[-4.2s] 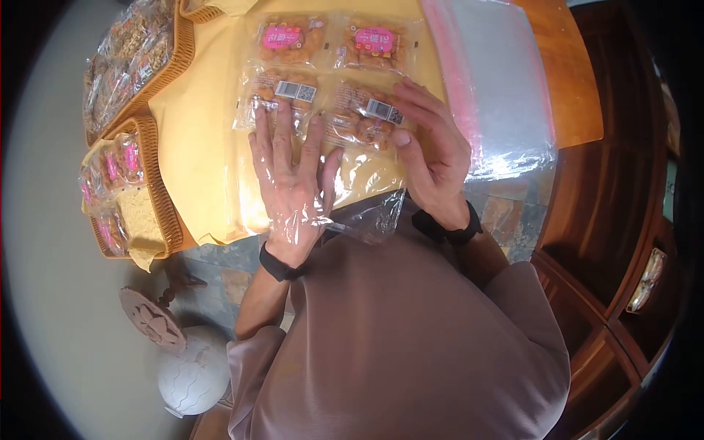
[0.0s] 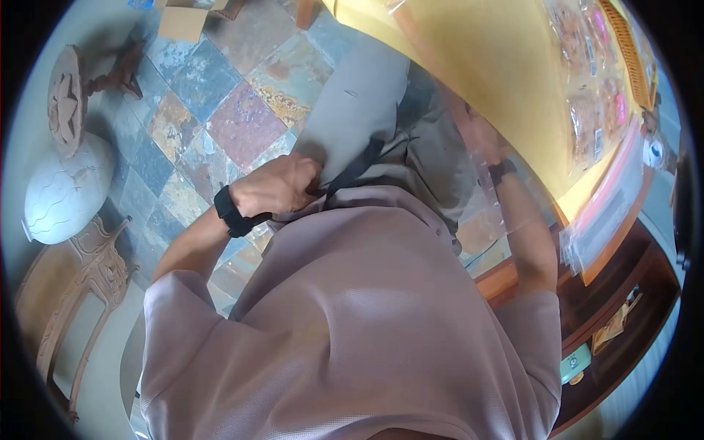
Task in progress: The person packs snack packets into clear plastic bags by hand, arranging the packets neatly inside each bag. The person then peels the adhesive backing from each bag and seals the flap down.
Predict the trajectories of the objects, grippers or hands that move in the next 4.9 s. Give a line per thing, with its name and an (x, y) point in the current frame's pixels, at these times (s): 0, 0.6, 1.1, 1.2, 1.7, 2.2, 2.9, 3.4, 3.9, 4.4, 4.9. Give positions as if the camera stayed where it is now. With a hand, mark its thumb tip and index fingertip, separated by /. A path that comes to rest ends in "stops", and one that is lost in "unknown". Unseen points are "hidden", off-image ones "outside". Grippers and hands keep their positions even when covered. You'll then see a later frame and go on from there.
clear plastic bag with snack packets: (528, 110) (528, 110) (528, 110) (528, 110) (528, 110) (528, 110) (572, 92) (580, 103) (576, 105) (586, 111) (567, 80)
snack packet with pink label: hidden hidden hidden hidden hidden hidden hidden (625, 37) (574, 48) (548, 37) (540, 61)
left hand: (310, 192)/(307, 184) (330, 156)/(342, 139) (352, 171)/(357, 163) (350, 176)/(352, 172) (365, 138)/(372, 127) unknown

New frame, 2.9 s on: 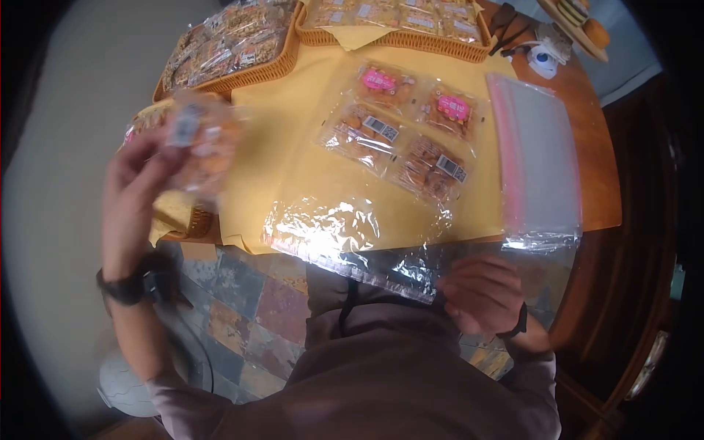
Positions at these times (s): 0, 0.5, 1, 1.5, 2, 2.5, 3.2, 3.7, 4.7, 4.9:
clear plastic bag with snack packets: (374, 181) (383, 181) (380, 188) (371, 195) (360, 184) (373, 197) (368, 196) (363, 192) (405, 163) (415, 161)
snack packet with pink label: (205, 143) (375, 73) (326, 177) (320, 183) (331, 199) (324, 180) (217, 238) (357, 308) (452, 137) (455, 128)
left hand: (173, 149)/(184, 138) (356, 56)/(363, 60) (299, 166)/(310, 152) (323, 219)/(308, 179) (310, 220)/(319, 182) (308, 197)/(304, 166) (176, 262)/(193, 237) (337, 322)/(345, 274) (446, 151)/(423, 148) (443, 139)/(430, 152)
right hand: (447, 299)/(448, 290) (471, 295)/(472, 289) (455, 292)/(456, 284) (430, 303)/(430, 291) (390, 290)/(383, 268) (389, 285)/(387, 256) (390, 260)/(384, 248) (398, 231)/(393, 224) (385, 264)/(391, 253) (380, 285)/(386, 268)

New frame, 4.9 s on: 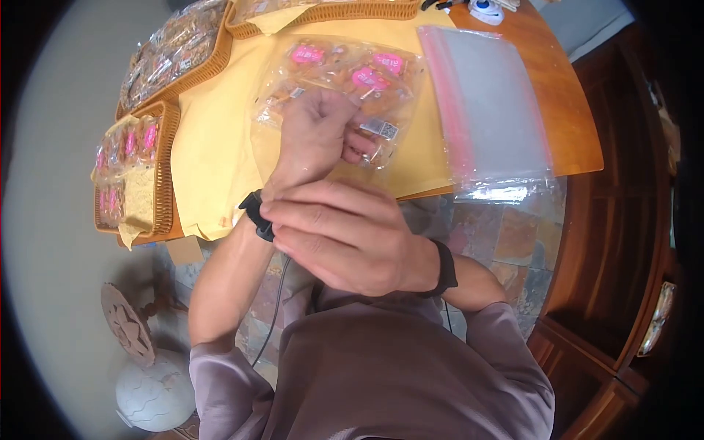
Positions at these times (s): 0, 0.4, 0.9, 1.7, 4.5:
clear plastic bag with snack packets: (330, 121) (331, 128) (328, 134) (329, 119) (325, 165)
snack packet with pink label: (370, 80) (376, 78) (374, 83) (373, 67) (385, 75)
left hand: (361, 95)/(352, 111) (356, 119)/(355, 111) (362, 157)/(371, 120) (375, 165)/(381, 107) unknown
right hand: (296, 246)/(291, 226) (361, 169)/(381, 130) (345, 197)/(373, 168) (339, 186)/(359, 162) unknown

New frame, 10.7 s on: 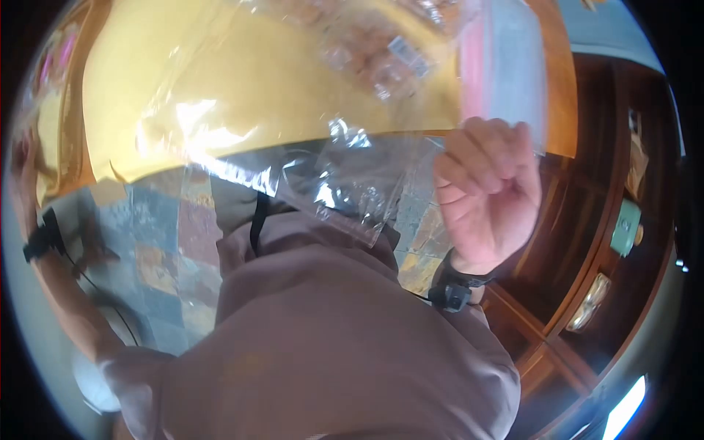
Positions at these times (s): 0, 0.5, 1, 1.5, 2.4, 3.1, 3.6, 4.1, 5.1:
snack packet with pink label: hidden (32, 150) (27, 151) (25, 145) (32, 191) (51, 193) (60, 194) (64, 189) (74, 175)
right hand: (526, 127)/(529, 163) (512, 119)/(512, 142) outside outside outside/(281, 36) unknown

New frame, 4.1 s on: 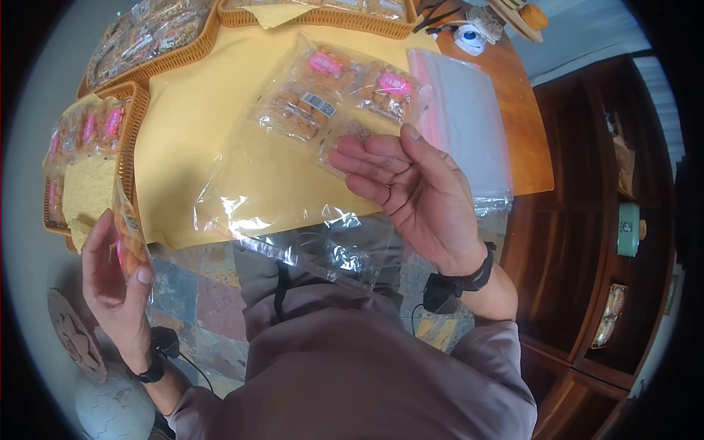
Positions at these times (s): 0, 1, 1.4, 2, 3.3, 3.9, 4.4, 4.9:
snack packet with pink label: (130, 242) (142, 234) (139, 240) (143, 236) (150, 232) (129, 230) (164, 293) (227, 320)
left hand: (144, 265)/(106, 214) (155, 264)/(118, 210) (152, 265)/(116, 216) (154, 263)/(121, 211) (161, 260)/(125, 200) (108, 224)/(125, 188) (136, 295)/(147, 229) (207, 315)/(203, 290)
right hand: (417, 127)/(362, 141) outside (394, 437)/(347, 432) (386, 114)/(341, 135) (488, 139)/(438, 127) (572, 234)/(551, 197) (515, 196)/(485, 160) (288, 228)/(277, 209)

